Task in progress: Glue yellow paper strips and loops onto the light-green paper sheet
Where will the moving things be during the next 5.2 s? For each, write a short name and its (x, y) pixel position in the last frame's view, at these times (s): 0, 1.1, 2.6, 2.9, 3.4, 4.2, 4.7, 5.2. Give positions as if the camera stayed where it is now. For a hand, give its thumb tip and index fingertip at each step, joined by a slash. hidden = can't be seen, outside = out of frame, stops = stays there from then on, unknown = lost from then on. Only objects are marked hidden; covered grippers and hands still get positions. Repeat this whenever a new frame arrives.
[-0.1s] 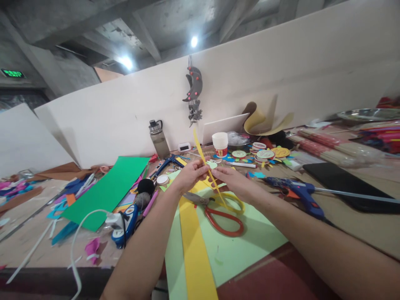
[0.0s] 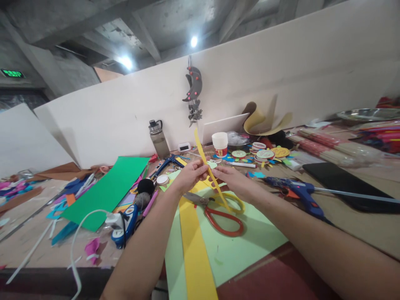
narrow yellow paper strip: (209, 170) (206, 167) (219, 172) (217, 171) (224, 180) (225, 183) (215, 180) (217, 176)
left hand: (210, 166)/(213, 160) (208, 162)/(207, 155) (222, 176)/(224, 163) (219, 169)/(223, 169) (226, 171)/(223, 181) (229, 177)/(225, 185) (219, 169)/(222, 179) (221, 165)/(227, 165)
right hand: (209, 171)/(210, 177) (207, 179)/(209, 179) (217, 160)/(217, 162) (214, 162)/(216, 164) (219, 159)/(221, 160) (228, 147)/(231, 154) (225, 149)/(227, 155) (222, 155)/(225, 158)

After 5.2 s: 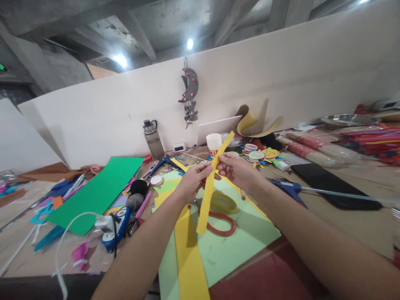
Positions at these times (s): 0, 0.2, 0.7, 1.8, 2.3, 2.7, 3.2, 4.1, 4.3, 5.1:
left hand: (214, 166)/(220, 166) (217, 168)/(215, 158) (213, 166)/(217, 159) (213, 166)/(218, 161) (215, 168)/(218, 162) (215, 167)/(216, 162) (213, 167)/(217, 163) (213, 167)/(219, 173) (213, 166)/(219, 173) (217, 171)/(218, 167)
right hand: (216, 157)/(219, 159) (214, 159)/(217, 159) (214, 161)/(215, 161) (212, 164)/(211, 160) (211, 166)/(209, 161) (212, 167)/(209, 160) (212, 168)/(211, 161) (211, 168)/(209, 160) (211, 166)/(210, 161) (214, 165)/(213, 158)

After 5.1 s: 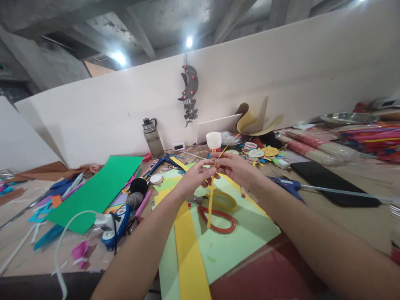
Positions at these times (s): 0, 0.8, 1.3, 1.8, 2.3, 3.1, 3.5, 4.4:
narrow yellow paper strip: (213, 176) (212, 172) (211, 171) (205, 173) (197, 168) (190, 173) (189, 173) (200, 173)
left hand: (217, 169)/(217, 165) (217, 171)/(213, 170) (217, 170)/(210, 170) (211, 165)/(199, 160) (199, 159)/(196, 162) (181, 156)/(182, 159) (181, 157)/(181, 156) (187, 155)/(190, 162)
right hand: (214, 162)/(213, 156) (209, 166)/(206, 165) (210, 166)/(208, 167) (210, 164)/(209, 160) (200, 184)/(210, 187) (205, 188)/(191, 183) (202, 182)/(197, 184) (208, 163)/(212, 170)

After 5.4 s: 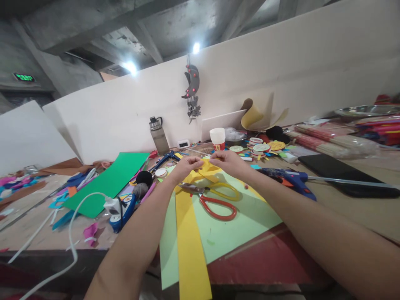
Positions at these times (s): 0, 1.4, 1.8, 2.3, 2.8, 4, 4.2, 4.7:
narrow yellow paper strip: (205, 169) (201, 167) (205, 151) (205, 151) (208, 150) stops
left hand: (204, 162)/(203, 166) (196, 158)/(195, 159) (199, 151)/(200, 155) (201, 145)/(202, 150) (200, 144)/(206, 148) (202, 152)/(204, 149) (201, 150)/(203, 148) (196, 144)/(201, 149)
right hand: (210, 161)/(211, 165) (207, 168)/(202, 165) (207, 161)/(210, 159) (208, 156)/(211, 153) (208, 156)/(209, 151) (208, 158)/(208, 152) (209, 157)/(209, 152) (212, 152)/(214, 153)

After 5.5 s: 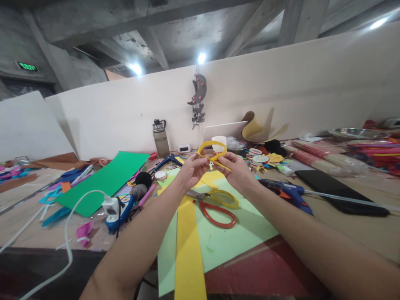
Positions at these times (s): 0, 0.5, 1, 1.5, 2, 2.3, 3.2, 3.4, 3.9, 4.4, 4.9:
narrow yellow paper strip: (212, 151) (208, 152) (207, 155) (205, 155) (213, 157) (214, 161) (212, 164) (212, 167) (211, 173) (210, 175) (210, 168)
left hand: (208, 160)/(206, 153) (206, 155)/(202, 155) (207, 157)/(203, 158) (204, 155)/(201, 156) (207, 160)/(209, 156) (207, 160)/(207, 156) (204, 161)/(204, 159) (205, 162)/(204, 162) (206, 165)/(205, 168) (206, 167)/(205, 170) (206, 162)/(206, 164)
right hand: (219, 157)/(221, 156) (215, 161)/(218, 160) (215, 162)/(215, 165) (216, 159)/(210, 163) (219, 156)/(220, 156) (218, 156)/(220, 161) (219, 155)/(217, 159) (217, 161)/(217, 160) (210, 181)/(207, 162) (212, 181)/(209, 168) (215, 172)/(214, 174)

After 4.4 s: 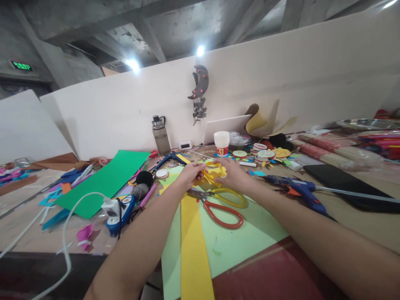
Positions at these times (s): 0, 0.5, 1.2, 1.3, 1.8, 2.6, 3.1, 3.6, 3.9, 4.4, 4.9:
narrow yellow paper strip: (213, 172) (213, 165) (215, 162) (215, 162) (210, 159) (210, 158) (210, 157) (209, 159) (210, 159) (210, 156) (208, 152)
left hand: (209, 164)/(207, 167) (208, 159)/(209, 162) (213, 160)/(210, 162) (213, 159)/(210, 162) (213, 158)/(209, 162) (210, 156)/(208, 156) (208, 156)/(208, 157) (205, 156)/(206, 156) (207, 157)/(209, 157) (211, 160)/(213, 156) (205, 156)/(206, 152)
right hand: (215, 179)/(211, 165) (218, 169)/(217, 172) (218, 164)/(217, 164) (217, 165)/(216, 164) (215, 164)/(218, 163) (213, 164)/(218, 161) (213, 165)/(218, 160) (214, 167)/(216, 161) (216, 168)/(218, 162) (219, 166)/(219, 162) (219, 166)/(214, 158)

